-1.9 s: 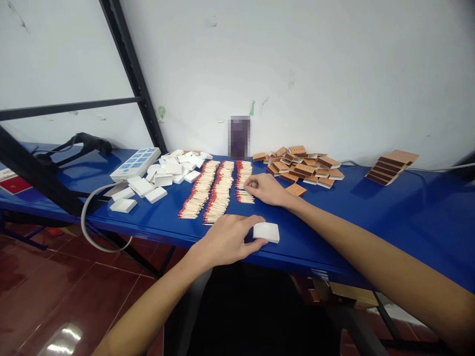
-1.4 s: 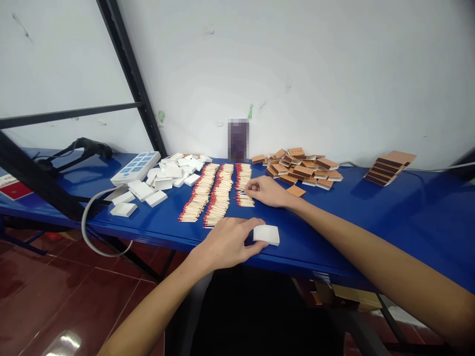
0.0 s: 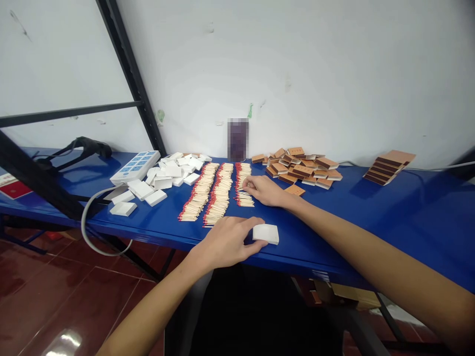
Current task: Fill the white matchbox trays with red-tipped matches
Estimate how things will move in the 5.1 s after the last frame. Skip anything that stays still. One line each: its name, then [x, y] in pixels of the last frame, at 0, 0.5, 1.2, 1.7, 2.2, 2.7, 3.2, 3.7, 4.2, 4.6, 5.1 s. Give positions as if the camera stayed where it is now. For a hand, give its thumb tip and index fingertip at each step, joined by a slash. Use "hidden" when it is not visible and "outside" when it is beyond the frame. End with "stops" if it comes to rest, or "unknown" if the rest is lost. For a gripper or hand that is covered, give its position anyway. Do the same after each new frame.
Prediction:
right hand: [246, 188]/[245, 191] [246, 190]/[245, 192] [245, 189]/[245, 193] [245, 189]/[248, 193] [247, 188]/[243, 195] [247, 196]/[239, 194] [246, 200]/[236, 195] [242, 203]/[232, 197] [242, 204]/[233, 194] [243, 208]/[233, 192] [246, 203]/[237, 197]

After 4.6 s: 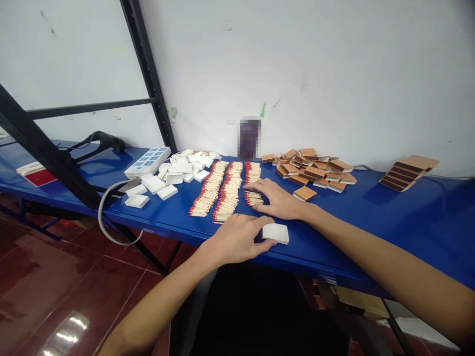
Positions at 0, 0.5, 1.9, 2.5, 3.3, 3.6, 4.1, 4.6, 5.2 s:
white matchbox tray: [275, 232] [275, 232] [273, 228] [273, 228] [269, 227] stops
bunch of red-tipped matches: [254, 198] [255, 197] [258, 197] [258, 196] [259, 197] [263, 193] [270, 217] [266, 224] [269, 225]
left hand: [275, 242]/[272, 225] [275, 240]/[274, 224] [271, 236]/[269, 224] [271, 236]/[268, 228] [267, 233]/[264, 223] [267, 234]/[260, 221] [269, 233]/[261, 224] [270, 233]/[261, 222] [269, 235]/[272, 221]
right hand: [253, 206]/[243, 190] [256, 202]/[247, 195] [257, 200]/[251, 190] [256, 199]/[251, 200] [260, 198]/[252, 199] [265, 197]/[258, 196] [272, 222]/[265, 224] [274, 224]/[263, 224] [283, 225]/[280, 223]

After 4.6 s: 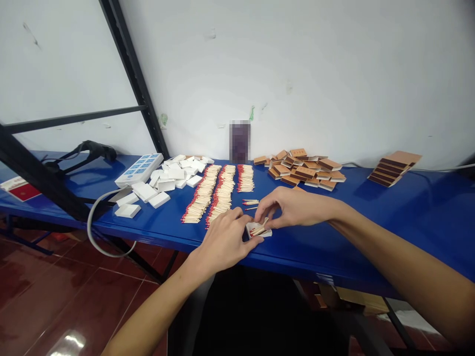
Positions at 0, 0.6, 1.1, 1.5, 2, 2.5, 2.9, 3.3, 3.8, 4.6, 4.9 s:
left hand: [263, 237]/[254, 226] [262, 239]/[265, 224] [263, 239]/[261, 228] [264, 238]/[259, 229] [264, 238]/[260, 232] [261, 236]/[269, 228] [262, 237]/[266, 232] [263, 236]/[274, 231] [264, 238]/[278, 229] [265, 239]/[267, 223] [266, 239]/[265, 220]
right hand: [266, 228]/[255, 228] [275, 228]/[272, 226] [271, 230]/[268, 233] [271, 233]/[269, 233] [269, 234]/[269, 232] [265, 221]/[264, 219] [255, 214]/[259, 215] [252, 206]/[250, 203] [250, 207]/[252, 207] [256, 205]/[255, 209] [260, 207]/[259, 208]

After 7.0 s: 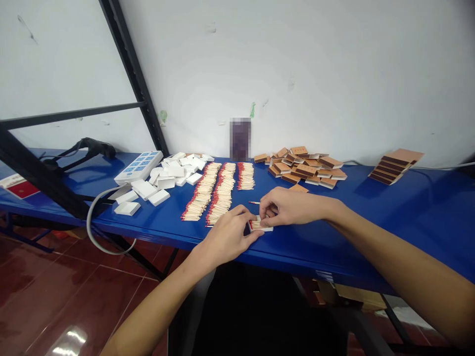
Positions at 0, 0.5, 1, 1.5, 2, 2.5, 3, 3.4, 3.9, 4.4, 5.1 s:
left hand: [264, 231]/[259, 223] [262, 231]/[261, 221] [259, 228]/[262, 225] [255, 227]/[258, 214] [257, 228]/[263, 220] [258, 229]/[264, 220] stops
right hand: [264, 226]/[266, 226] [264, 205]/[265, 204] [265, 205]/[267, 205] [269, 210]/[270, 212] [261, 202]/[265, 204] [249, 191]/[244, 190] [250, 192]/[250, 195] [252, 191]/[251, 195] [252, 193]/[251, 197] [251, 188]/[250, 192] [249, 189]/[249, 193]

